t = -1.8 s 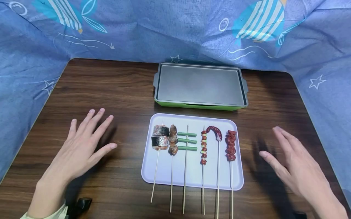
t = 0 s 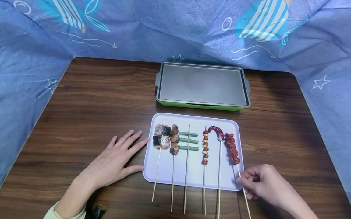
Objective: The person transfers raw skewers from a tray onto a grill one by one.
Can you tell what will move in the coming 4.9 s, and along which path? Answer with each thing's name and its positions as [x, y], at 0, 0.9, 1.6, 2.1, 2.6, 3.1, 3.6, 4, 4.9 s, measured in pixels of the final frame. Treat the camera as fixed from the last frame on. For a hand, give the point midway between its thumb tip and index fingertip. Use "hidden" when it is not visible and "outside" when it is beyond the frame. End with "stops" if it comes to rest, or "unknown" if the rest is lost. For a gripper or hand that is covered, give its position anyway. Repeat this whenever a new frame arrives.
red meat skewer: [234, 155] [248, 123] [249, 98] [244, 89] [245, 87] [243, 86] stops
right hand: [243, 187] [253, 154] [251, 117] [245, 106] [244, 103] [243, 102] [245, 103] [255, 108] [247, 159]

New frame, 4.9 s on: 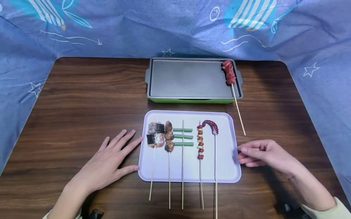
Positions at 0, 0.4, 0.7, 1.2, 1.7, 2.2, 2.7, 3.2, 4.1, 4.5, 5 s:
octopus tentacle skewer: [215, 131] [215, 131] [215, 131] [215, 131] [214, 131] [220, 127] [224, 110] [227, 81] [213, 73] stops
right hand: [242, 152] [228, 160] [220, 165] [215, 170] [219, 169] [224, 167] [228, 154] [227, 117] [219, 99] [219, 96] [219, 96]

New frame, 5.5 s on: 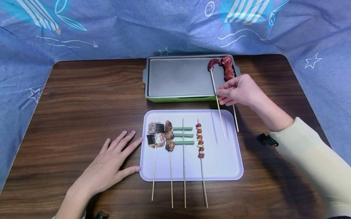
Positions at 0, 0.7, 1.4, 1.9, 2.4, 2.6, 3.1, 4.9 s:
meat and vegetable skewer: [201, 145] [201, 145] [201, 145] [201, 145] [201, 145] [200, 145] [200, 145] [205, 99]
right hand: [218, 91] [244, 111] [220, 160] [208, 166] [201, 169] [200, 170] [201, 170] [209, 124]

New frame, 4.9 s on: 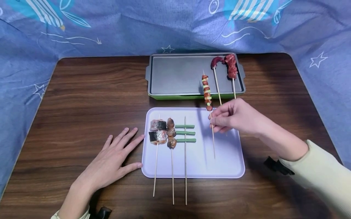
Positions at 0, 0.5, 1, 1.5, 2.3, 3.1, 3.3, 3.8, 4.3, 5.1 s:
meat and vegetable skewer: [208, 97] [207, 82] [208, 80] [208, 77] stops
right hand: [212, 123] [210, 103] [210, 95] [209, 92] [210, 91] [215, 89] [219, 92] [220, 124] [204, 164] [191, 163]

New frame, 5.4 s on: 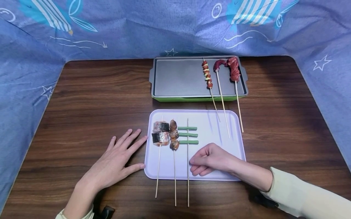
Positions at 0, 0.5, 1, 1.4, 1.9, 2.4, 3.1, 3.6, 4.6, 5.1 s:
green bean skewer: [188, 135] [188, 135] [188, 135] [193, 134] [192, 135] [191, 121] [204, 83] [196, 75] [194, 73] [193, 72]
right hand: [190, 165] [187, 166] [188, 166] [195, 164] [197, 167] [198, 156] [207, 115] [201, 100] [198, 93] [198, 93]

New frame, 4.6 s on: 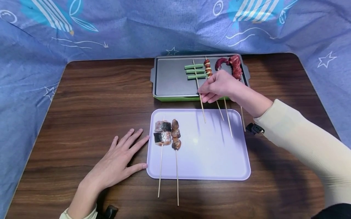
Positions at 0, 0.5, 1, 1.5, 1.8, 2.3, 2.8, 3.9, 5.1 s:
right hand: [200, 92] [199, 92] [199, 93] [202, 91] [205, 93] [210, 122] [197, 168] [176, 167] [182, 166]

